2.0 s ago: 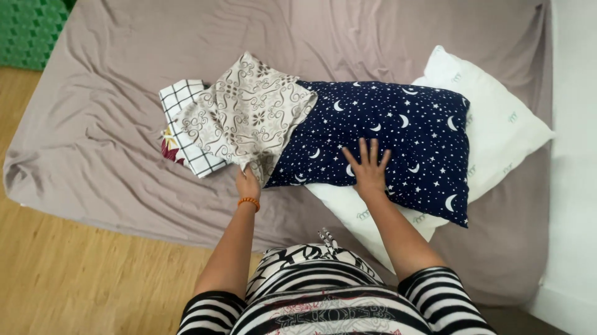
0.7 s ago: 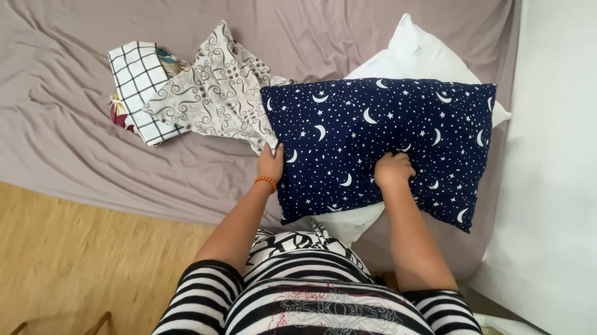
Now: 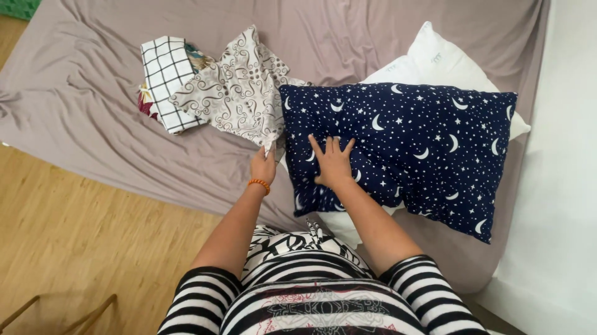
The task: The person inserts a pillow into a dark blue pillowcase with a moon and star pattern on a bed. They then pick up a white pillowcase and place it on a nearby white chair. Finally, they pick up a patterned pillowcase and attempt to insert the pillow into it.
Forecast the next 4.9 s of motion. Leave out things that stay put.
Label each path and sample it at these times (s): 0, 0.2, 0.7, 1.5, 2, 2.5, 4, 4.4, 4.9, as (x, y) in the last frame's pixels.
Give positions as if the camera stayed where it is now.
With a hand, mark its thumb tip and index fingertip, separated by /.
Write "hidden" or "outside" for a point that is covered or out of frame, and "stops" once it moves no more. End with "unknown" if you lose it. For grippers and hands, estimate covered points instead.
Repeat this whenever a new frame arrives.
navy moon-and-star pillow: (399, 149) (401, 149) (405, 161) (422, 155) (427, 157) (419, 150) (413, 159) (407, 165) (399, 167)
beige swirl-patterned pillowcase: (238, 93) (236, 94) (237, 91) (271, 98) (281, 108) (276, 105) (283, 112) (277, 116) (273, 117)
left hand: (273, 146)/(272, 147) (261, 136)/(266, 145) (270, 100)/(273, 109) (307, 133)/(306, 131) (356, 165)/(343, 165) (309, 146)/(306, 127) (348, 176)/(347, 156) (323, 175)/(328, 169) (318, 128)/(315, 116)
right hand: (317, 181)/(311, 135) (326, 162)/(320, 135) (356, 158)/(344, 151) (379, 111)/(376, 96) (338, 124)/(342, 114) (320, 154)/(323, 135) (343, 139)/(339, 135) (326, 152)/(318, 143) (382, 104)/(391, 92)

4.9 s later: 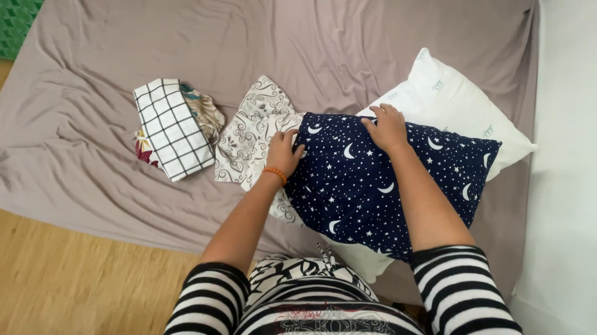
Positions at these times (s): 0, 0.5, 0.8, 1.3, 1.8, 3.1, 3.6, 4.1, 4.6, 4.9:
navy moon-and-star pillow: (384, 181) (380, 185) (368, 187) (382, 180) (393, 184) (386, 195) (392, 194) (409, 186) stops
beige swirl-patterned pillowcase: (257, 140) (262, 133) (266, 125) (271, 111) (287, 136) (279, 143) (291, 148) (315, 141) (313, 132) (313, 128)
left hand: (303, 147)/(298, 135) (293, 177)/(285, 161) (279, 164)/(276, 158) (296, 129)/(293, 128) (342, 147)/(339, 144) (305, 179)/(287, 168) (320, 186)/(320, 184) (366, 186)/(364, 176) (341, 172)/(350, 160) (316, 170)/(316, 163)
right hand: (363, 120)/(371, 108) (336, 133)/(357, 136) (322, 160)/(321, 150) (323, 168)/(324, 151) (338, 146)/(343, 135) (342, 156)/(342, 146) (353, 145)/(358, 141) (382, 131)/(382, 130) (366, 155)/(366, 138) (353, 176)/(352, 151)

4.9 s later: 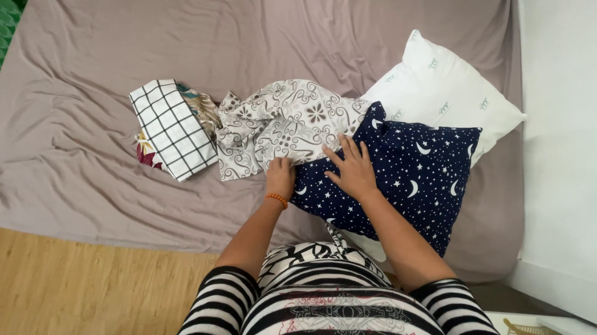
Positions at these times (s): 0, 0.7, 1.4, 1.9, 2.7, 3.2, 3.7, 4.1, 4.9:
navy moon-and-star pillow: (384, 177) (391, 167) (375, 159) (379, 161) (388, 167) (385, 181) (372, 169) (362, 176) (354, 186)
beige swirl-patterned pillowcase: (285, 126) (289, 130) (274, 130) (270, 139) (278, 141) (238, 96) (311, 97) (301, 100) (269, 68)
left hand: (292, 169)/(291, 162) (310, 192)/(306, 185) (305, 171)/(308, 169) (319, 179)/(310, 175) (313, 173)/(318, 164) (400, 97)/(404, 96) (332, 137)/(324, 120) (313, 134)/(313, 132) (350, 115)/(354, 107)
right hand: (327, 172)/(323, 146) (348, 146)/(343, 122) (303, 185)/(298, 165) (321, 194)/(311, 174) (372, 194)/(349, 172) (411, 160)/(407, 126) (409, 166)/(405, 145) (403, 173)/(399, 152) (388, 153)/(383, 134)

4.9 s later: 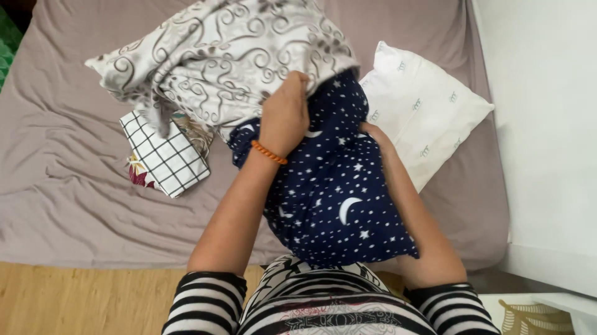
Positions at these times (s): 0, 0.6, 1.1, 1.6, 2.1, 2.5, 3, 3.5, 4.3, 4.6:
navy moon-and-star pillow: (322, 163) (336, 169) (336, 169) (327, 177) (333, 170) (345, 160) (360, 169) (389, 144) (379, 149) (364, 151)
beige swirl-patterned pillowcase: (233, 61) (270, 106) (270, 106) (261, 118) (258, 116) (255, 116) (265, 151) (295, 159) (276, 151) (269, 142)
left hand: (302, 88)/(305, 80) (303, 150)/(311, 141) (253, 174)/(256, 166) (255, 162)/(248, 157) (265, 149)/(265, 150) (319, 127)/(315, 129) (354, 131)/(340, 119) (379, 203)/(378, 192) (316, 152)/(314, 140) (313, 153)/(314, 145)
right hand: (352, 130)/(347, 115) (317, 162)/(323, 140) (312, 188)/(289, 164) (325, 184)/(304, 162) (343, 152)/(332, 131) (365, 124)/(356, 104) (361, 118)/(352, 103) (402, 174)/(378, 166) (369, 106)/(374, 90) (347, 115)/(367, 91)

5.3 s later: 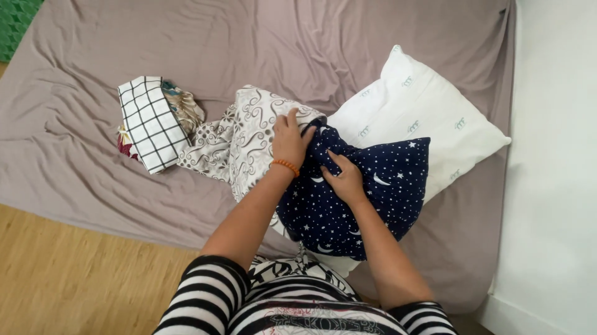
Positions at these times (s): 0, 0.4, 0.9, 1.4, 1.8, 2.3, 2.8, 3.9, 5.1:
navy moon-and-star pillow: (340, 186) (347, 186) (362, 188) (359, 202) (368, 214) (342, 212) (322, 180) (358, 194) (360, 289)
beige swirl-patterned pillowcase: (252, 140) (255, 143) (265, 143) (288, 158) (299, 167) (275, 141) (248, 120) (254, 175) (295, 198)
left hand: (313, 127)/(295, 109) (327, 135)/(323, 132) (340, 147)/(336, 143) (293, 125)/(295, 118) (255, 125)/(251, 92) (231, 74)/(231, 55) (276, 188)/(269, 166) (319, 228)/(312, 222) (203, 170)/(198, 153)
right hand: (322, 168)/(328, 150) (327, 171)/(328, 155) (319, 177)/(327, 154) (350, 164)/(346, 164) (363, 181)/(361, 173) (336, 171)/(337, 171) (305, 170)/(316, 154) (306, 213)/(309, 183) (392, 201)/(384, 201)

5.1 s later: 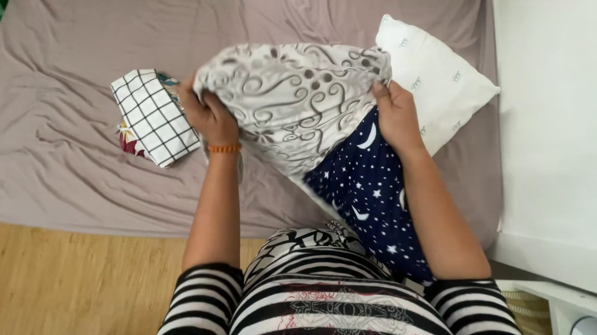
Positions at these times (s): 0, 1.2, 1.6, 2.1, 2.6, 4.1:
navy moon-and-star pillow: (359, 172) (337, 170) (324, 171) (315, 170) (324, 163) (391, 165)
beige swirl-patterned pillowcase: (289, 102) (290, 105) (285, 110) (278, 95) (283, 93) (312, 111)
left hand: (204, 92)/(197, 74) (328, 133)/(324, 134) (260, 124)/(226, 118) (251, 39)/(222, 17) (277, 139)/(272, 130) (312, 143)/(310, 140)
right hand: (374, 85)/(367, 92) (333, 138)/(328, 111) (343, 148)/(333, 139) (336, 147)/(338, 139) (354, 136)/(347, 125) (352, 164)/(343, 160)

